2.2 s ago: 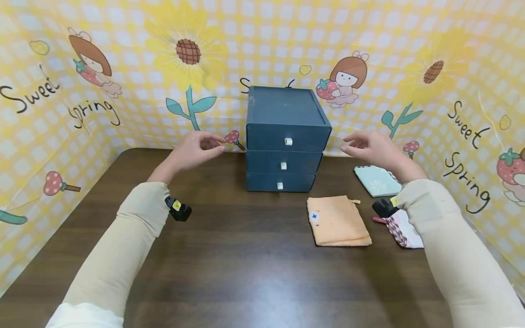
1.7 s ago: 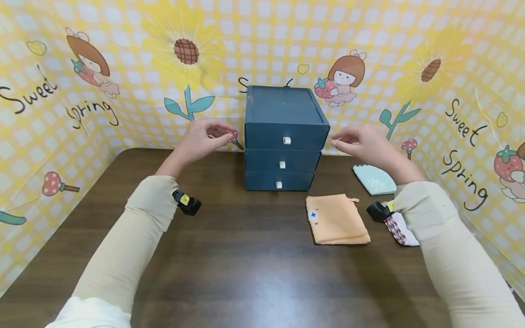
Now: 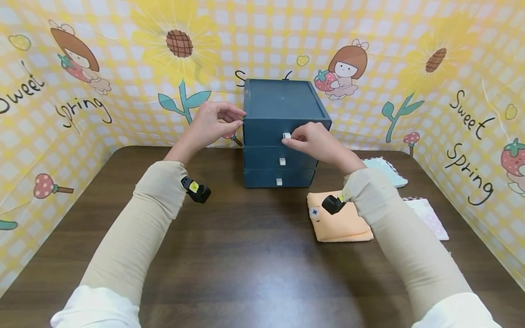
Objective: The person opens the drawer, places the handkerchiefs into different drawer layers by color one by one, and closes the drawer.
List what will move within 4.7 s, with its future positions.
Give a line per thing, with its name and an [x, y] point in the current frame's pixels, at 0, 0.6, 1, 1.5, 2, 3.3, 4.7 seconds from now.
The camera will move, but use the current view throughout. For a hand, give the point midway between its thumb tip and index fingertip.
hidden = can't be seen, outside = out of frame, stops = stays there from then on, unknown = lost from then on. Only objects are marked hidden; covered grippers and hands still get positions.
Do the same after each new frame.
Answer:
dark teal drawer with white handle: [282, 132] [282, 132] [283, 135] [285, 140] [288, 144] [290, 152] [290, 164]
right hand: [278, 147] [281, 146] [285, 150] [288, 156] [291, 162] [292, 176] [291, 191]

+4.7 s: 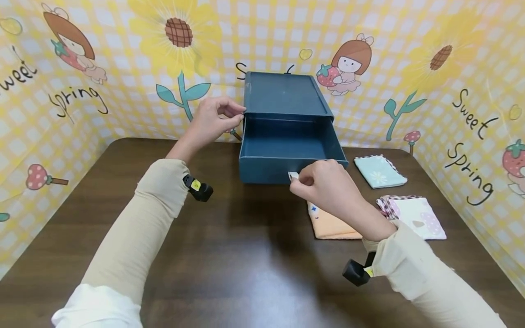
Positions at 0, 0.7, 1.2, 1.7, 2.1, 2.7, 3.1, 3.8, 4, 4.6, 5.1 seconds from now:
folded orange handkerchief: [332, 224] [332, 224] [332, 224] [332, 224] [332, 224] [332, 224] [332, 224] [332, 224] [334, 213] stops
right hand: [293, 188] [288, 189] [309, 194] [330, 192] [339, 191] [348, 194] [348, 200] [346, 207] stops

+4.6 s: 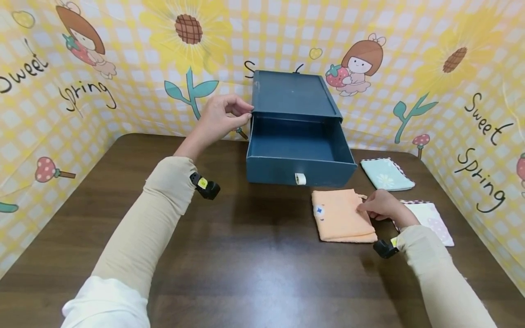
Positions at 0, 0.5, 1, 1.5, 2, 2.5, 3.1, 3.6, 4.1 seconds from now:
folded orange handkerchief: [343, 216] [346, 218] [351, 216] [357, 214] [367, 204] [382, 184] [397, 160] [410, 133] [423, 106]

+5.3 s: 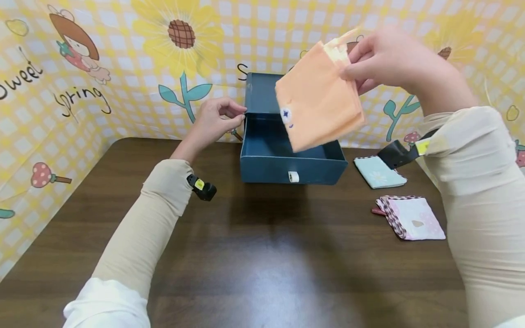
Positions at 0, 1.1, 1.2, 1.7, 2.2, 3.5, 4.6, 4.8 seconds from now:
folded orange handkerchief: [320, 97] [304, 133] [304, 134] [299, 140] [295, 142] [290, 142] stops
right hand: [331, 76] [303, 123] [302, 124] [297, 136] [302, 144] [309, 142] [310, 150] [308, 162]

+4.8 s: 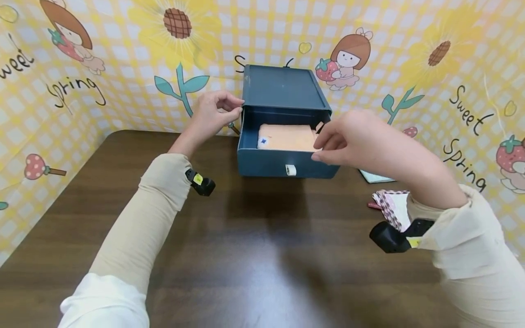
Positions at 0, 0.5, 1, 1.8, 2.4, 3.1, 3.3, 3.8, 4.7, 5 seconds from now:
dark teal drawer with white handle: [290, 157] [290, 157] [289, 157] [287, 152] [286, 142] [283, 130] [283, 126] [282, 122] stops
right hand: [305, 157] [298, 178] [284, 182] [281, 172] [280, 159] [278, 141] [277, 137] [276, 133] [278, 137] [280, 142]

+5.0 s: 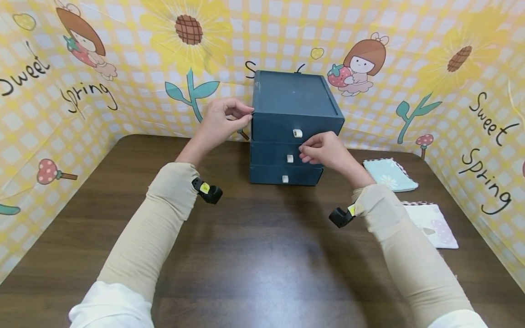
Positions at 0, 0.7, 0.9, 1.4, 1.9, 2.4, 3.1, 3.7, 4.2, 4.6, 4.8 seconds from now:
dark teal drawer with white handle: [288, 154] [288, 154] [288, 154] [288, 154] [288, 156] [289, 160] [291, 166] [292, 172] [293, 179] [293, 186] [294, 189]
right hand: [291, 149] [284, 162] [282, 163] [280, 164] [281, 166] [282, 171] [285, 181] [284, 191] [284, 200] [285, 209] [284, 215]

